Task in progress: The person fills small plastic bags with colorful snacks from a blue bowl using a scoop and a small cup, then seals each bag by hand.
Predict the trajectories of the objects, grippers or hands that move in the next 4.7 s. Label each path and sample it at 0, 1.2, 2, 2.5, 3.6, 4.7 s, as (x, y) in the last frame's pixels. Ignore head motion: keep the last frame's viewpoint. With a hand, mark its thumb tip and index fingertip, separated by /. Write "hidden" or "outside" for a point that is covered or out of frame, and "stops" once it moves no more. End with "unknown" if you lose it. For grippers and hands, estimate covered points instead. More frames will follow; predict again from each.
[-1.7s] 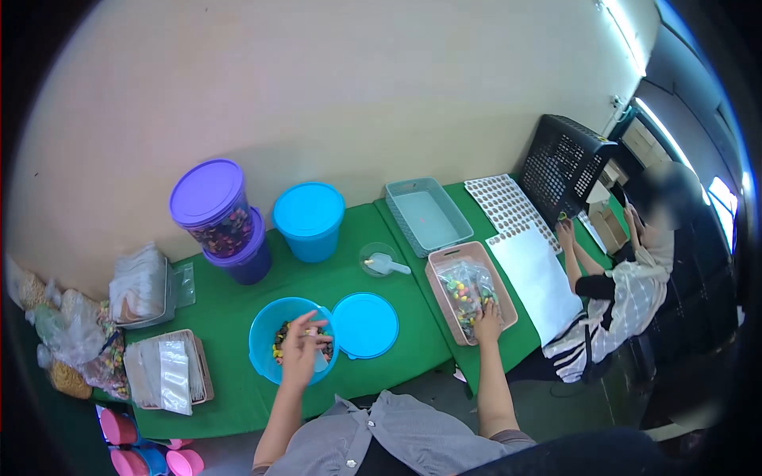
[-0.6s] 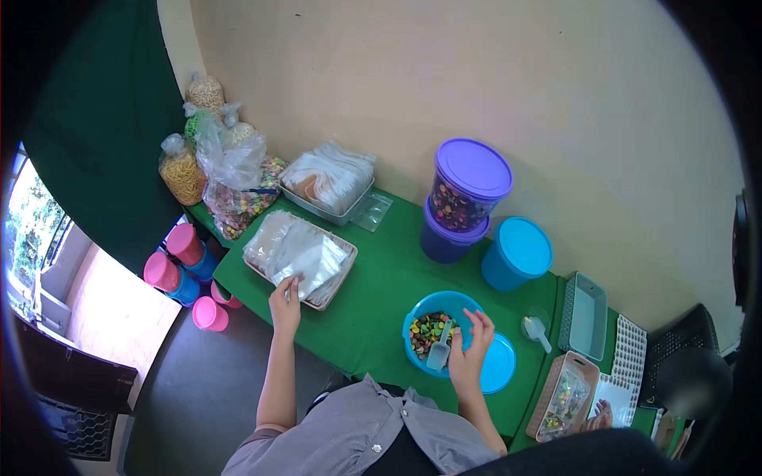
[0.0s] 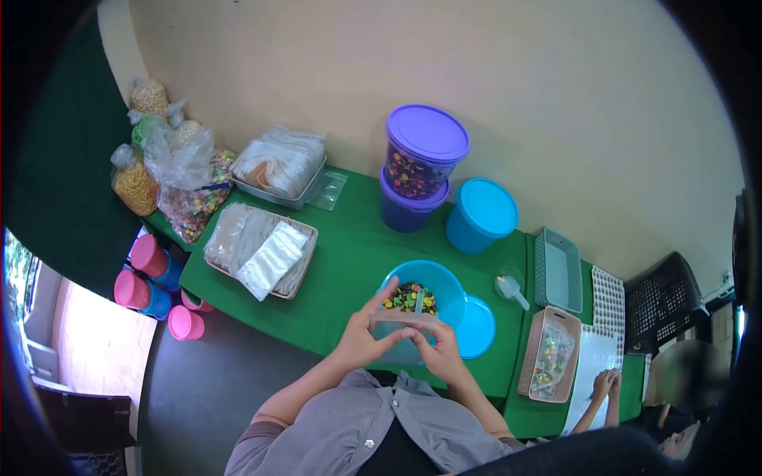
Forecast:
clear plastic zip bag: (402, 331) (408, 327) (430, 343) stops
left hand: (406, 334)/(403, 295) (433, 361)/(462, 324) (452, 361)/(447, 334) (442, 360)/(438, 342) (449, 358)/(451, 337) (440, 359)/(447, 337)
right hand: (410, 331)/(408, 329) (435, 356)/(433, 345) (416, 359)/(427, 308) (412, 339)/(423, 305) (433, 321)/(419, 318) (430, 327)/(419, 322)

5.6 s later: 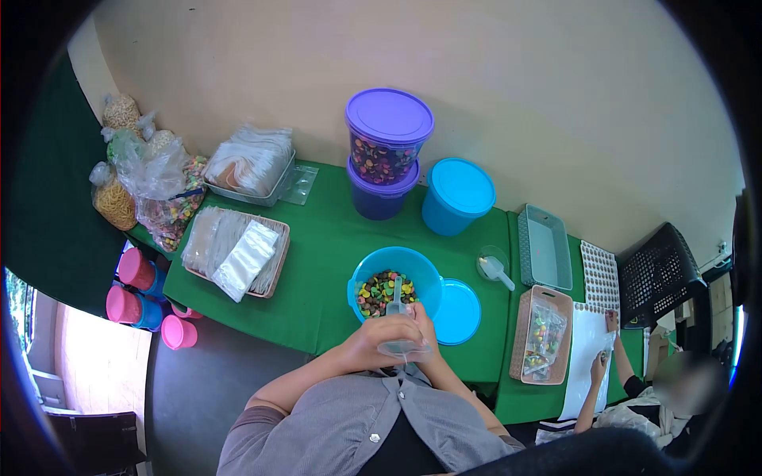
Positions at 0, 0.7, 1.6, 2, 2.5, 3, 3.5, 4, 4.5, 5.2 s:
clear plastic zip bag: (402, 346) (381, 323) (356, 259) (357, 259) (361, 260) (370, 263) (370, 263) hidden hidden (370, 264)
translucent plastic scoop: (396, 302) (396, 302) (401, 279) (391, 292) (387, 290) (410, 285) (411, 294) (413, 296) (399, 300) (392, 303)
left hand: (416, 363)/(419, 345) (397, 334)/(399, 319) (369, 262)/(365, 248) (367, 263)/(366, 248) (370, 264)/(370, 250) (377, 268)/(378, 253) (376, 268)/(376, 253) unknown
right hand: (403, 311)/(405, 317) (399, 294)/(403, 284) (409, 300)/(414, 297) (394, 306)/(388, 303) (383, 284)/(382, 288) (400, 286)/(400, 273) (399, 290)/(398, 283) (405, 292)/(401, 287) (393, 294)/(390, 293) (389, 286)/(387, 290)

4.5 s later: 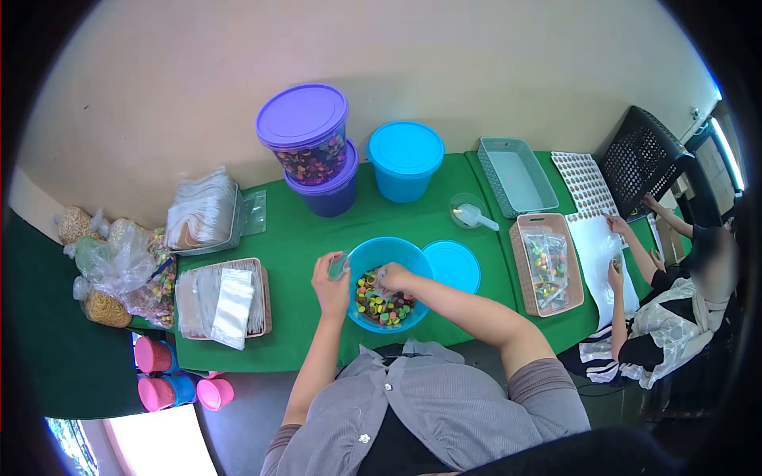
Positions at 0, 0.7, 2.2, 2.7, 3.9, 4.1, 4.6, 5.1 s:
clear plastic zip bag: hidden (338, 267) (351, 272) (390, 281) (361, 275) (348, 283) (319, 293) (316, 287)
translucent plastic scoop: (382, 289) (378, 293) (419, 255) (423, 259) (430, 253) (403, 291) (385, 311) (387, 293)
right hand: (377, 282)/(375, 282) (371, 276)/(372, 280) (464, 233)/(451, 233) (461, 239)/(452, 236) (450, 251)/(452, 241) (410, 275)/(410, 269) (379, 293)/(375, 291) (405, 260)/(401, 262)

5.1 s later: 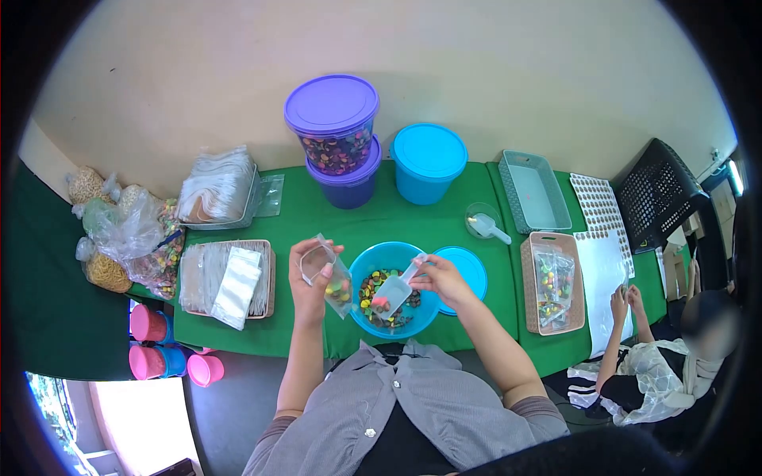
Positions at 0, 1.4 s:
clear plastic zip bag: (329, 277) (361, 294)
translucent plastic scoop: (395, 292) (399, 312)
left hand: (332, 267)/(319, 241) (343, 266)/(346, 266)
right hand: (418, 261)/(413, 263) (399, 290)/(397, 278)

